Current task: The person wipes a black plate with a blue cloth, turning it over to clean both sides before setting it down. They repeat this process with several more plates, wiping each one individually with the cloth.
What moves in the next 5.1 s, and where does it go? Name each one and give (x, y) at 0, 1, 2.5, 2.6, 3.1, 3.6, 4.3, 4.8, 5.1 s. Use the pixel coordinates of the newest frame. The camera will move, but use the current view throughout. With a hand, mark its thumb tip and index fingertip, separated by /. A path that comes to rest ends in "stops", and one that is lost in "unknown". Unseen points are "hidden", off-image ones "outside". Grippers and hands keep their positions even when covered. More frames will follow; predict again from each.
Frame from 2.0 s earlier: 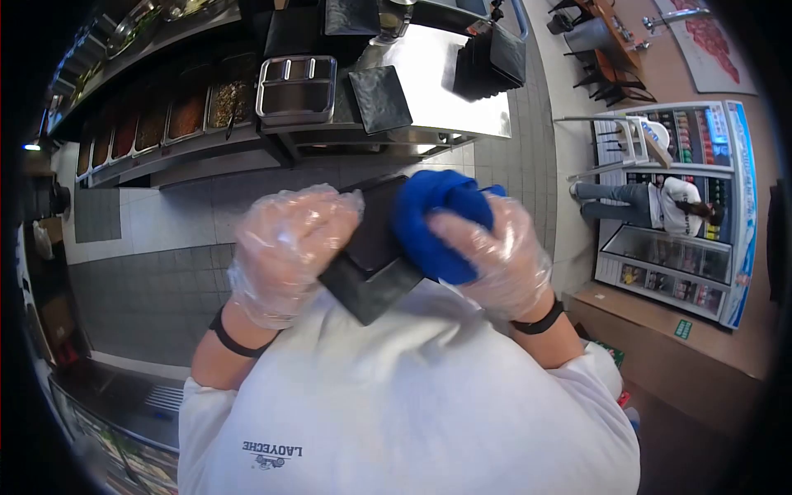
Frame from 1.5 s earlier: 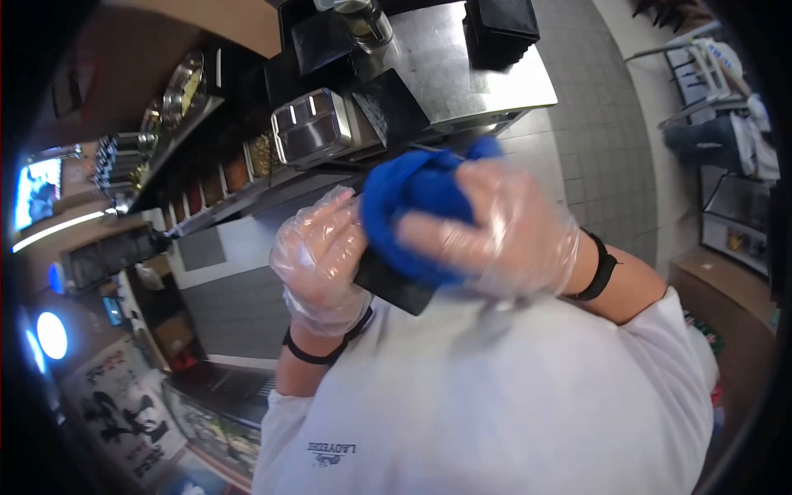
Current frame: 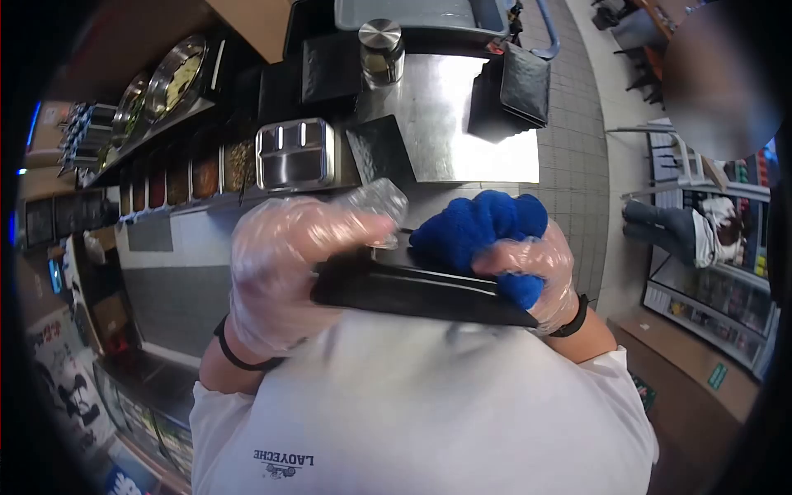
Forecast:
blue cloth: (476, 233) (466, 181) (466, 146) (485, 127) (499, 182) (499, 219) (520, 224) (523, 226) (519, 220)
black rectangular plate: (418, 285) (404, 211) (345, 132) (304, 135) (317, 86) (270, 60) (319, 77) (331, 57) (331, 57)
left hand: (387, 264)/(394, 237) (370, 193)/(386, 180) (306, 125)/(299, 129) (274, 127)/(268, 132) (299, 74)/(288, 84) (268, 64)/(283, 68) (309, 64)/(284, 79) (307, 63)/(291, 61) (380, 158)/(365, 152)
right hand: (460, 299)/(462, 272) (437, 206)/(440, 164) (482, 177)/(458, 136) (492, 149)/(479, 108) (496, 186)/(503, 158) (496, 224)/(507, 199) (517, 231)/(521, 208) stops

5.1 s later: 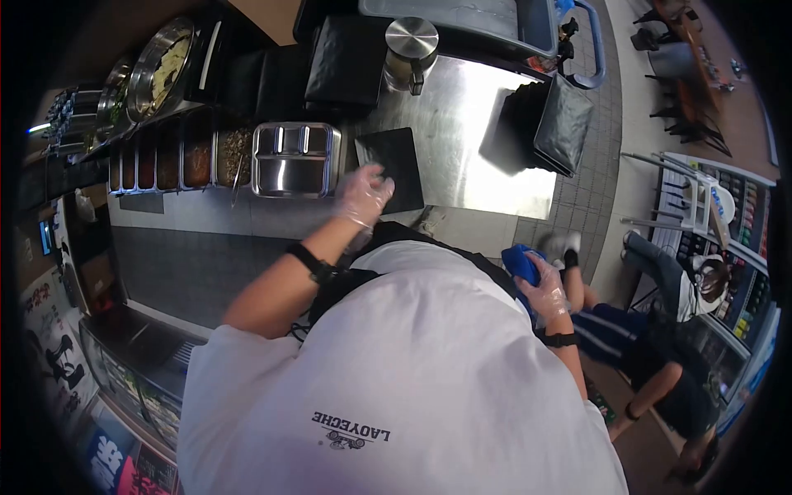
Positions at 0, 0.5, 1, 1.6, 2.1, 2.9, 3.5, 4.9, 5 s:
blue cloth: (520, 267) (537, 273) (540, 273) (530, 253) (524, 243) (190, 479) (221, 438) (459, 321) (469, 303)
black rectangular plate: (391, 168) (379, 166) (374, 165) (429, 211) (446, 305) (275, 384) (252, 360) (417, 362) (388, 323)
left hand: (389, 180)/(373, 168) (371, 176)/(353, 171) (349, 169)/(340, 170) (430, 220)/(466, 200) (425, 331)/(470, 273) (232, 401)/(282, 388) (210, 371)/(222, 338) (388, 421)/(393, 375) (373, 407)/(363, 362)
right hand: (517, 279)/(525, 255) (534, 285)/(540, 261) (535, 285)/(541, 261) (530, 261)/(533, 236) (523, 249)/(525, 220) outside/(150, 493) (238, 428)/(189, 429) (451, 335)/(474, 261) (448, 325)/(478, 250)

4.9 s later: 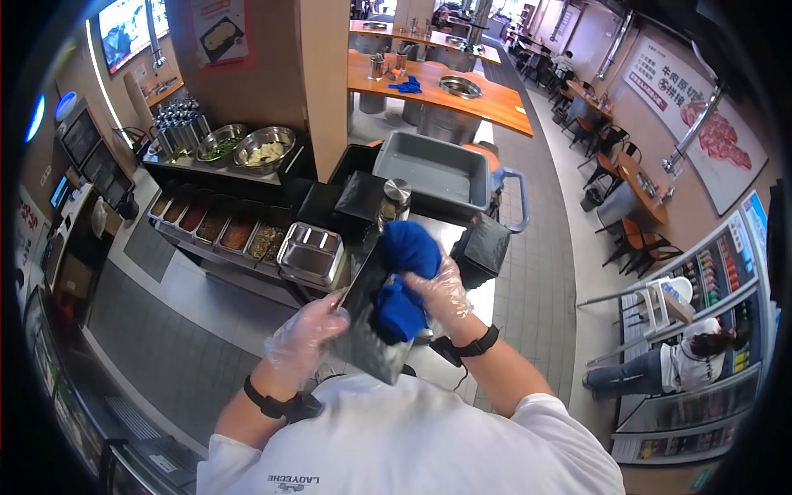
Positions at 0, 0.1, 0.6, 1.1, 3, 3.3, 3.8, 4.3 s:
blue cloth: (405, 275) (409, 255) (285, 285) (235, 258) (325, 309) (355, 326) (386, 301) (341, 322)
black rectangular plate: (376, 312) (362, 289) (306, 242) (252, 239) (338, 257) (358, 278) (345, 306) (286, 333)
left hand: (350, 328)/(360, 303) (339, 327)/(340, 307) (293, 297)/(288, 283) (245, 294)/(246, 266) (290, 300)/(291, 292) (328, 320)/(315, 300) (351, 347)/(342, 324) (266, 342)/(268, 305)
right hand: (399, 276)/(411, 235) (397, 260)/(412, 227) (301, 310)/(282, 255) (257, 269)/(234, 214) (357, 334)/(350, 286) (385, 351)/(379, 303) (392, 335)/(389, 291) (327, 332)/(313, 270)

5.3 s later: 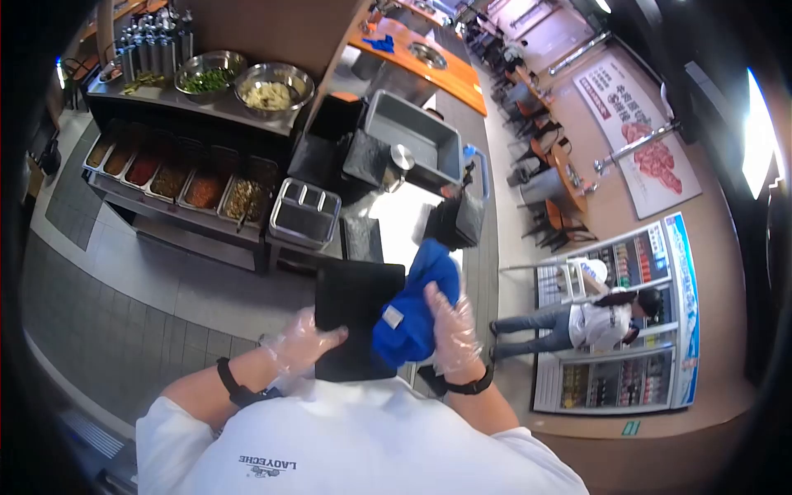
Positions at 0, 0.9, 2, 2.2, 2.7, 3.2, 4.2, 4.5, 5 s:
blue cloth: (417, 303) (477, 248) (432, 292) (421, 245) (280, 338) (297, 259) (430, 277) (463, 259) (477, 223)
black rectangular plate: (358, 319) (439, 274) (398, 209) (334, 227) (208, 256) (216, 232) (413, 231) (440, 230) (429, 240)
left hand: (349, 332)/(355, 315) (440, 291)/(435, 261) (382, 233)/(358, 229) (316, 250)/(303, 238) (189, 277)/(186, 266) (211, 254)/(205, 241) (411, 229)/(376, 241) (445, 244)/(413, 242) (435, 255)/(422, 230)
right hand: (425, 289)/(429, 263) (465, 264)/(483, 224) (439, 299)/(435, 270) (412, 268)/(413, 227) (304, 327)/(255, 299) (302, 294)/(273, 242) (432, 296)/(443, 250) (457, 278)/(476, 234) (468, 259)/(483, 220)

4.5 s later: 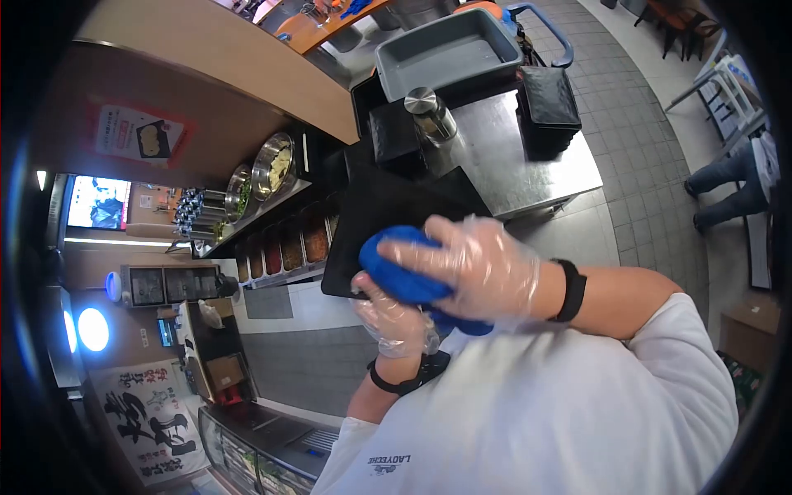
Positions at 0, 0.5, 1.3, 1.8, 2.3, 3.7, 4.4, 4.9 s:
blue cloth: (403, 266) (385, 213) (278, 306) (251, 324) (264, 347) (264, 330) (254, 343) (264, 388)
black rectangular plate: (390, 226) (387, 245) (326, 310) (253, 321) (223, 311) (209, 363) (204, 401) (220, 383)
left hand: (360, 269)/(379, 253) (405, 256)/(371, 241) (320, 302)/(306, 288) (262, 318)/(240, 314) (241, 318)/(215, 320) (222, 384)/(213, 378) (199, 411)/(204, 394) (203, 381)/(218, 370)
right hand: (433, 278)/(389, 232) (422, 255)/(362, 223) (309, 318)/(254, 305) (271, 325)/(219, 310) (284, 330)/(228, 322) (297, 346)/(235, 318) (282, 351)/(234, 341) (286, 397)/(242, 381)

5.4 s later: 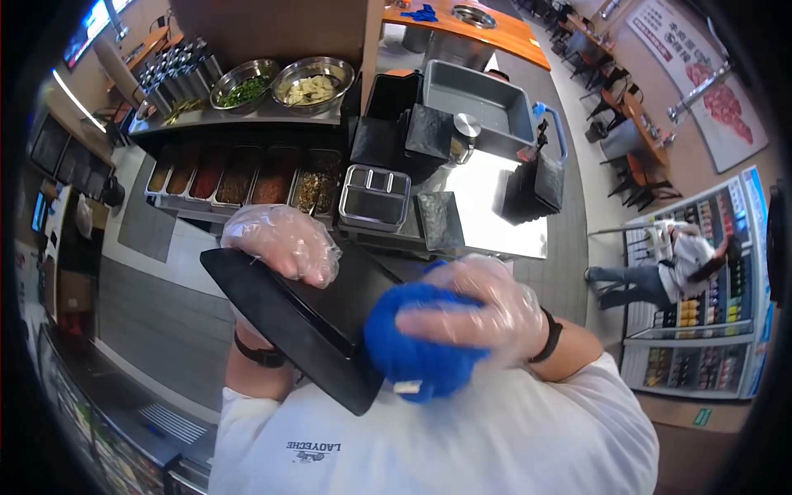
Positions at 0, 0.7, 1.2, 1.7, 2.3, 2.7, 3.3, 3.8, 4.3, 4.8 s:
blue cloth: (418, 340) (488, 321) (547, 263) (566, 259) (576, 269) (587, 267) (566, 260) (539, 227) (414, 186) (410, 189)
black rectangular plate: (322, 313) (434, 269) (507, 245) (540, 253) (555, 258) (560, 260) (559, 253) (510, 191) (401, 154) (370, 165)
left hand: (263, 270)/(285, 267) (388, 173)/(424, 196) (484, 152)/(518, 177) (526, 151)/(556, 173) (536, 155)/(566, 172) (536, 159)/(566, 172) (531, 193)/(555, 196) (520, 232)/(507, 201) (404, 194)/(398, 179) (377, 220)/(369, 193)
right hand: (421, 353)/(396, 313) (493, 325)/(488, 304) (546, 287)/(551, 255) (568, 285)/(572, 262) (573, 281)/(577, 260) (578, 272)/(586, 248) (569, 270)/(553, 233) (539, 221)/(537, 188) (424, 213)/(422, 162) (396, 217)/(405, 166)

